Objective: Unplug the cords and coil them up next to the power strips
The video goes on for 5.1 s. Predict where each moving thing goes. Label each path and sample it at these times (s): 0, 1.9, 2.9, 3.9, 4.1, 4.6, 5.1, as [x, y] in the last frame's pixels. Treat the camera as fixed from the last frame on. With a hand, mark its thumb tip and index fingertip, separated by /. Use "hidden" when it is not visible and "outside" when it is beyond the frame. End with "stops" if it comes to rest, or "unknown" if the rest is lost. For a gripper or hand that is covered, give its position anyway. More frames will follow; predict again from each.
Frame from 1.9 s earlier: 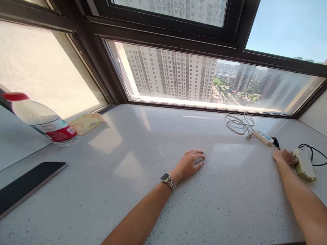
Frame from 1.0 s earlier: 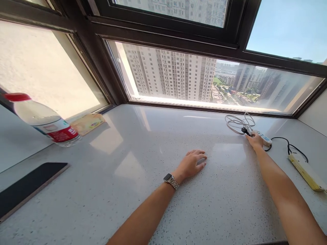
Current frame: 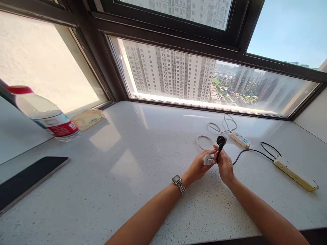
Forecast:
white and blue power strip: [240, 141] [295, 150] stops
black and gray power cords with plugs: [225, 150] [176, 158] [210, 159] [212, 151] [212, 150] [196, 175] [215, 145]
right hand: [222, 151]/[213, 149] [267, 144]/[267, 149] [205, 160]/[212, 165] [220, 148]/[225, 160] [222, 149]/[226, 160] [204, 181]/[208, 187] [218, 147]/[221, 151]

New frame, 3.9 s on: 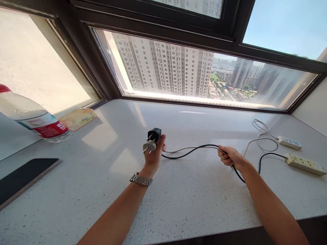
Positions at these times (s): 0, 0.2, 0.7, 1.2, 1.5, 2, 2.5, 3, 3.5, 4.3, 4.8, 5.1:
black and gray power cords with plugs: [209, 147] [209, 146] [192, 171] [212, 140] [210, 141] [205, 151] [193, 152] [190, 150] [190, 152] [190, 147] [192, 144] [194, 147]
left hand: [166, 135]/[159, 147] [161, 132]/[154, 146] [133, 130]/[134, 150] [186, 147]/[177, 163] [207, 151]/[196, 165] [208, 151]/[204, 154] [173, 132]/[172, 138] [188, 138]/[185, 140] [192, 138]/[191, 149] [201, 151]/[195, 152] [208, 157]/[203, 149] [211, 158]/[201, 154]
right hand: [217, 143]/[222, 155] [219, 144]/[222, 156] [201, 176]/[205, 182] [215, 142]/[218, 146] [215, 142]/[213, 147] [216, 146]/[200, 146] [206, 161]/[206, 167] [196, 159]/[201, 168] [194, 160]/[198, 168] [186, 165]/[200, 142] [203, 148]/[207, 139] [209, 150]/[212, 140]

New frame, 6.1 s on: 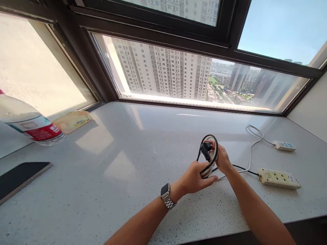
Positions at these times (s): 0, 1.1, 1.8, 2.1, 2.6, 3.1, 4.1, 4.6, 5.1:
white and blue power strip: [284, 146] [284, 146] [284, 146] [284, 146] [284, 146] [284, 146] [284, 146] [280, 149] [274, 152]
black and gray power cords with plugs: [209, 157] [198, 169] [205, 160] [198, 156] [201, 157] [200, 159] [204, 162] [201, 156] [200, 155]
left hand: [217, 179]/[205, 179] [213, 162]/[210, 171] [198, 152]/[197, 148] [167, 136]/[165, 138] [151, 138]/[151, 140] [164, 141]/[148, 134] [209, 177]/[215, 171] [199, 165]/[199, 158] [197, 162]/[194, 159]
right hand: [214, 142]/[204, 143] [210, 151]/[205, 155] [211, 151]/[207, 152] [214, 154]/[218, 158] [220, 152]/[220, 152] [214, 151]/[214, 151] [267, 148]/[272, 145] unknown

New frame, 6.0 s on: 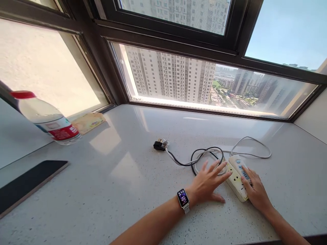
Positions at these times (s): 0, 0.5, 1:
cream yellow power strip: [236, 182] [212, 153] [169, 127]
white and blue power strip: [241, 169] [212, 144] [170, 122]
black and gray power cords with plugs: [204, 159] [185, 150] [147, 135]
left hand: [225, 204]/[231, 172] [219, 163]/[217, 146] [176, 128]/[170, 122]
right hand: [242, 176]/[240, 166] [226, 152]/[224, 146] [223, 153]/[220, 154]

